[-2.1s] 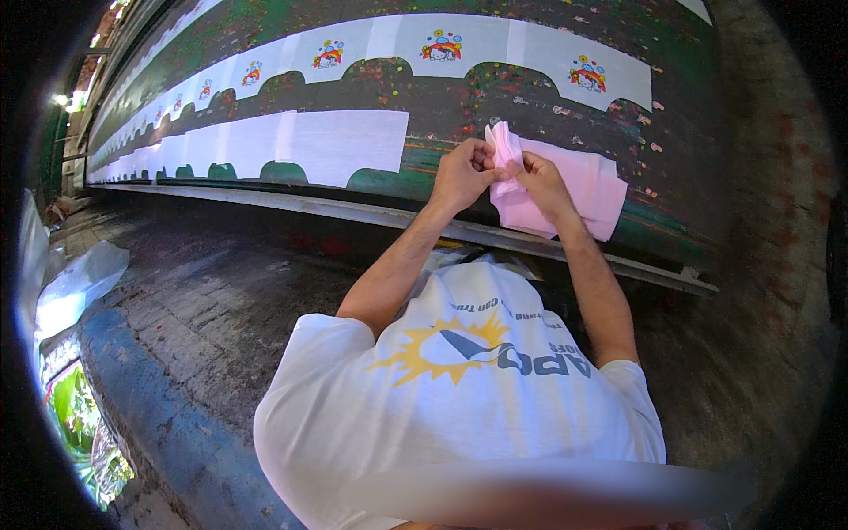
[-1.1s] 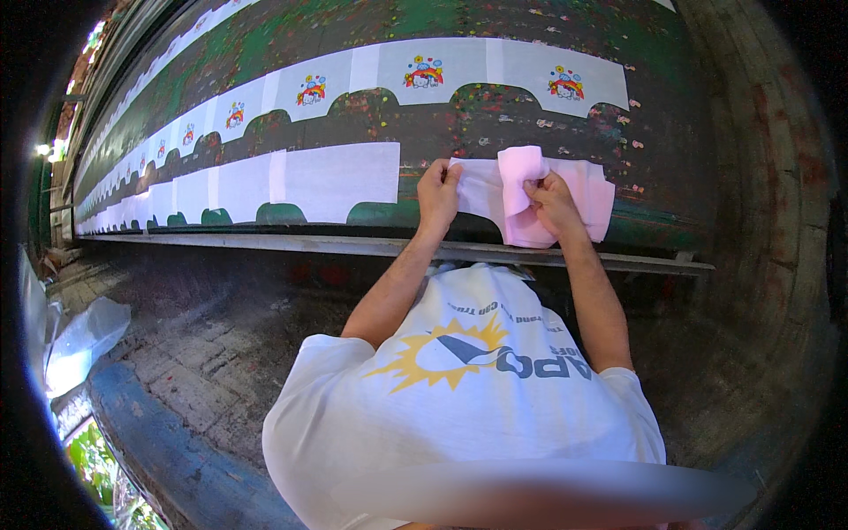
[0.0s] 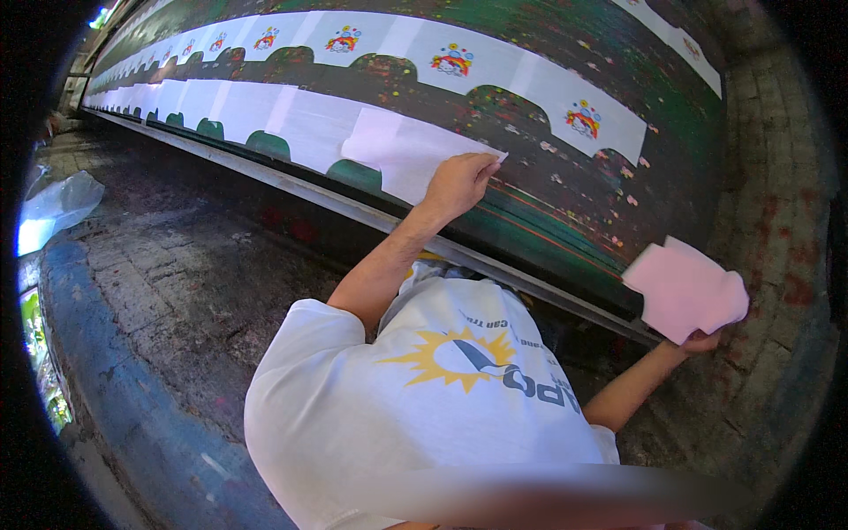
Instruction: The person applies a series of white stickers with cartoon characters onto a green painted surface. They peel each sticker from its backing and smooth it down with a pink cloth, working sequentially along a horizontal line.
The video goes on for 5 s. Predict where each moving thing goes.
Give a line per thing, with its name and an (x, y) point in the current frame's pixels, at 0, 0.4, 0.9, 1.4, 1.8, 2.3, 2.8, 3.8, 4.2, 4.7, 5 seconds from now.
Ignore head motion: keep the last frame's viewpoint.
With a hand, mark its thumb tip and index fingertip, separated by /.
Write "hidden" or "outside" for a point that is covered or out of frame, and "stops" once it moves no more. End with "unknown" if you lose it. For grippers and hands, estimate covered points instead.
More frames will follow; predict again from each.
stack of pink fabric pieces: (685, 289) (619, 254) (620, 254) (622, 254) (648, 271) (734, 337) (672, 297) (657, 290) (672, 291) (703, 311) (725, 330)
pale pink fabric piece: (417, 156) (459, 176) stops
pale pink fabric piece: hidden hidden (560, 214) (564, 225) (559, 227) (561, 226) (543, 220) stops
left hand: (496, 167)/(495, 159) (565, 227)/(559, 210) (561, 215)/(552, 205) (557, 201)/(549, 199) (520, 175)/(510, 171) (515, 173)/(507, 159) (646, 297)/(641, 282) (616, 234)/(602, 239) (620, 219)/(623, 222) (660, 250)/(647, 252) (671, 261)/(666, 253)
right hand: (711, 317)/(716, 294) (597, 234)/(592, 225) (583, 240)/(578, 234) (616, 239)/(613, 235) (686, 298)/(682, 278) (751, 347)/(749, 328) (652, 292)/(642, 288) (672, 284)/(666, 274) (706, 315)/(706, 296) (732, 337)/(735, 311) (742, 337)/(742, 317)

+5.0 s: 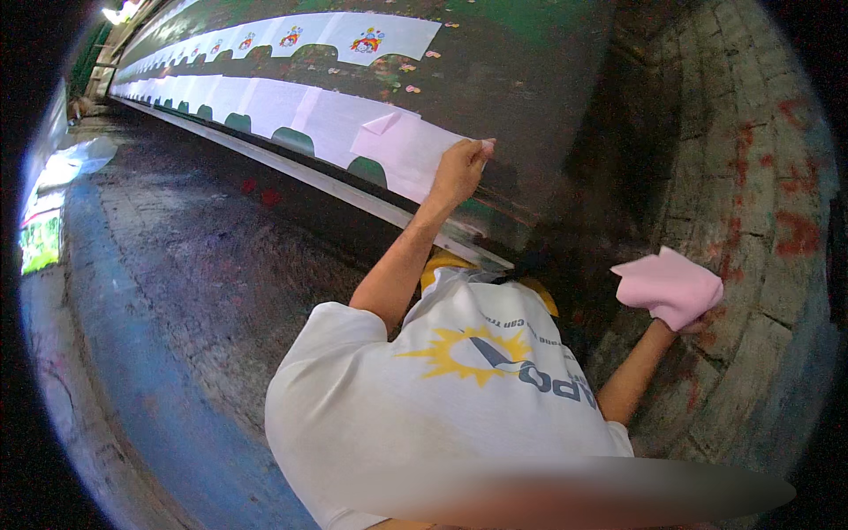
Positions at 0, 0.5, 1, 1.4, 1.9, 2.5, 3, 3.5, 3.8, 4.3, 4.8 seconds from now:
stack of pink fabric pieces: (669, 286) (664, 254) (642, 146) (660, 81) (657, 17) outside outside outside outside outside outside
pale pink fabric piece: (413, 154) (468, 174) (490, 200) stops
left hand: (491, 148)/(491, 144) (541, 191)/(535, 178) (629, 155)/(629, 114) (650, 85)/(646, 85) (654, 18)/(651, 16) outside outside outside outside outside outside
right hand: (700, 297)/(698, 267) (694, 244)/(686, 225) (654, 143)/(641, 134) (663, 69)/(656, 73) (667, 16)/(665, 15) outside outside outside outside outside outside

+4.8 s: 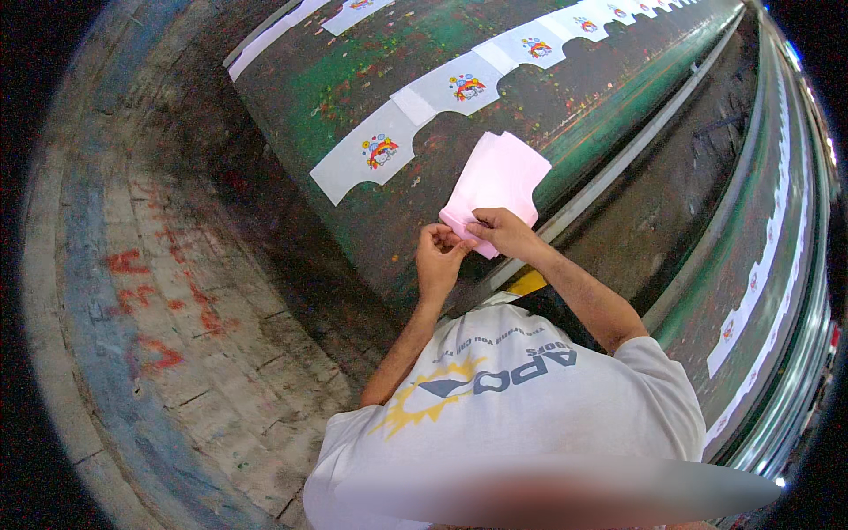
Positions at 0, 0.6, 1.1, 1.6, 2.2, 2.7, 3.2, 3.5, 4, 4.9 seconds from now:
stack of pink fabric pieces: (497, 188) (521, 170) (493, 183) (517, 167) (650, 67) (598, 105) (602, 104) (601, 104) (590, 115) (600, 100)
pale pink fabric piece: hidden (477, 188) (440, 235) (448, 229) (435, 225) (408, 244) stops
pale pink fabric piece: hidden hidden hidden hidden hidden hidden hidden (582, 117) (559, 138) (468, 179)
left hand: (469, 239)/(450, 227) (466, 189)/(456, 178) (413, 251)/(404, 250) (404, 248)/(391, 242) (385, 250)/(369, 243) (593, 140)/(581, 131) (592, 124)/(580, 115) (583, 127)/(569, 121) (534, 134)/(534, 139) (428, 178)/(424, 175)
right hand: (470, 228)/(479, 235) (525, 154)/(516, 149) (508, 163)/(506, 157) (542, 130)/(533, 130) (651, 56)/(638, 52) (581, 126)/(581, 132) (599, 111)/(591, 116) (597, 114)/(588, 116) (585, 103)/(581, 106) (635, 69)/(622, 69)

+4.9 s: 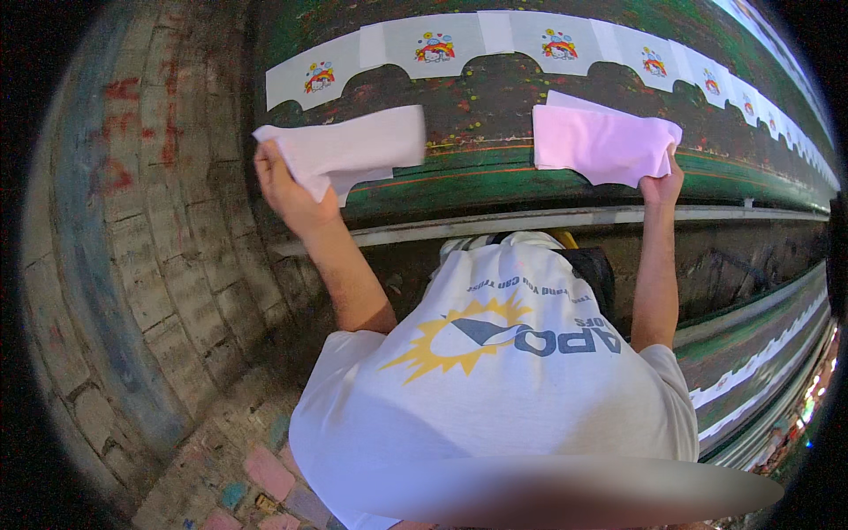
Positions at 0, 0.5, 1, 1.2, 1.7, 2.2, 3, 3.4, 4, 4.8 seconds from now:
stack of pink fabric pieces: (604, 143) (632, 144) (748, 171) (698, 178) (675, 174) (706, 166) (683, 160) (681, 165) (683, 162) (752, 174)
pale pink fabric piece: (344, 148) (380, 164) (462, 151) (470, 147) stops
pale pink fabric piece: hidden hidden hidden hidden (639, 167) (590, 150) (600, 149) stops
left hand: (272, 146)/(278, 139) (453, 122)/(450, 115) (545, 126)/(539, 121) (618, 150)/(611, 146) (621, 143)/(618, 149) (534, 113)/(523, 123) (614, 179)/(608, 169) (654, 177)/(646, 167) (676, 156)/(674, 157) (698, 151)/(695, 156)
right hand: (670, 145)/(658, 133) (698, 150)/(685, 137) (755, 163)/(743, 149) (686, 165)/(678, 159) (684, 161)/(677, 157) (745, 176)/(739, 162) (672, 164)/(664, 164) (667, 170)/(657, 173) (689, 166)/(679, 161) (740, 154)/(734, 152)

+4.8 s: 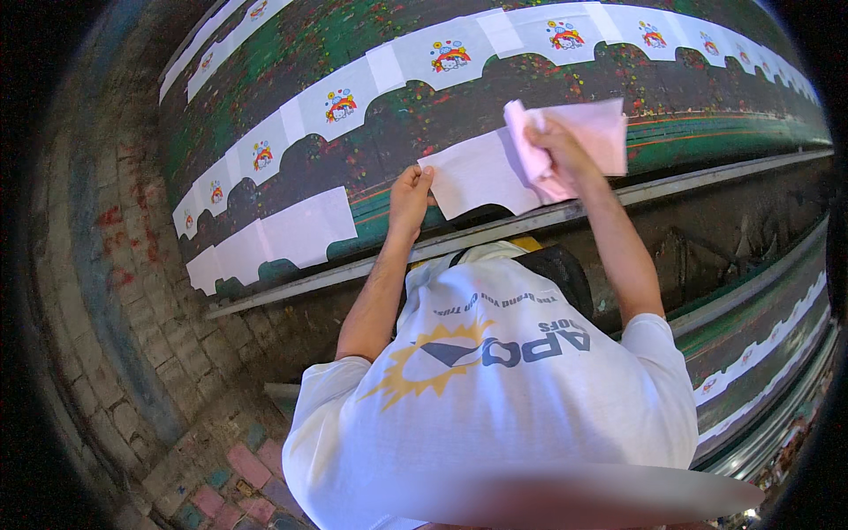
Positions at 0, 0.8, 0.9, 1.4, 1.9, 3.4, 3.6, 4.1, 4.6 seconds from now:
stack of pink fabric pieces: (572, 146) (546, 148) (547, 150) (541, 147) (608, 135) (618, 132) (621, 132) (602, 130) (632, 120)
pale pink fabric piece: (477, 175) (388, 183) (362, 196) (295, 215) (372, 201) (404, 180) stops
left hand: (429, 167)/(435, 174) (308, 188)/(318, 181) (282, 204)/(291, 196) (287, 190)/(288, 186) (445, 155)/(441, 149) (584, 143)/(573, 134) (591, 133)/(582, 124) (504, 127)/(506, 135) (473, 125)/(466, 131)
right hand: (526, 127)/(519, 129) (602, 121)/(583, 105) (603, 122)/(586, 108) (590, 116)/(570, 102) (674, 125)/(660, 108) (592, 130)/(581, 134) (606, 131)/(592, 136) (616, 103)/(602, 100) (672, 103)/(656, 92)

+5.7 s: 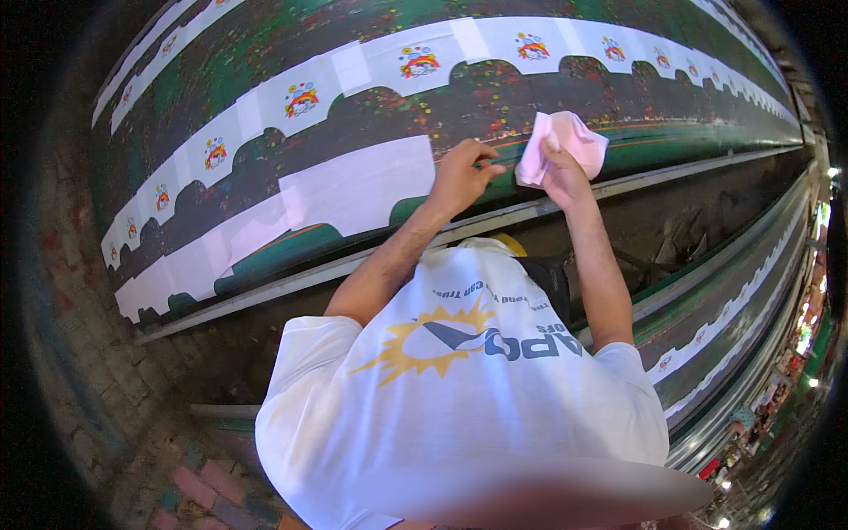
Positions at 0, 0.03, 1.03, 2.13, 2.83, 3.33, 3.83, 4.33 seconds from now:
stack of pink fabric pieces: (563, 148) (564, 148) (558, 146) (614, 129) (645, 134) (706, 126) (656, 136) (644, 133)
pale pink fabric piece: hidden hidden (494, 142) (339, 154) (449, 143) (479, 133) stops
left hand: (489, 166)/(483, 155) (508, 168)/(499, 156) (481, 139)/(487, 130) (300, 169)/(282, 142) (519, 137)/(520, 116) (565, 120)/(560, 108) (624, 124)/(618, 126) (593, 117)/(589, 118)
right hand: (549, 139)/(541, 133) (547, 142)/(538, 137) (566, 128)/(554, 129) (668, 122)/(658, 115) (696, 129)/(687, 118) (708, 122)/(703, 110) (640, 135)/(633, 131) (653, 124)/(646, 117)

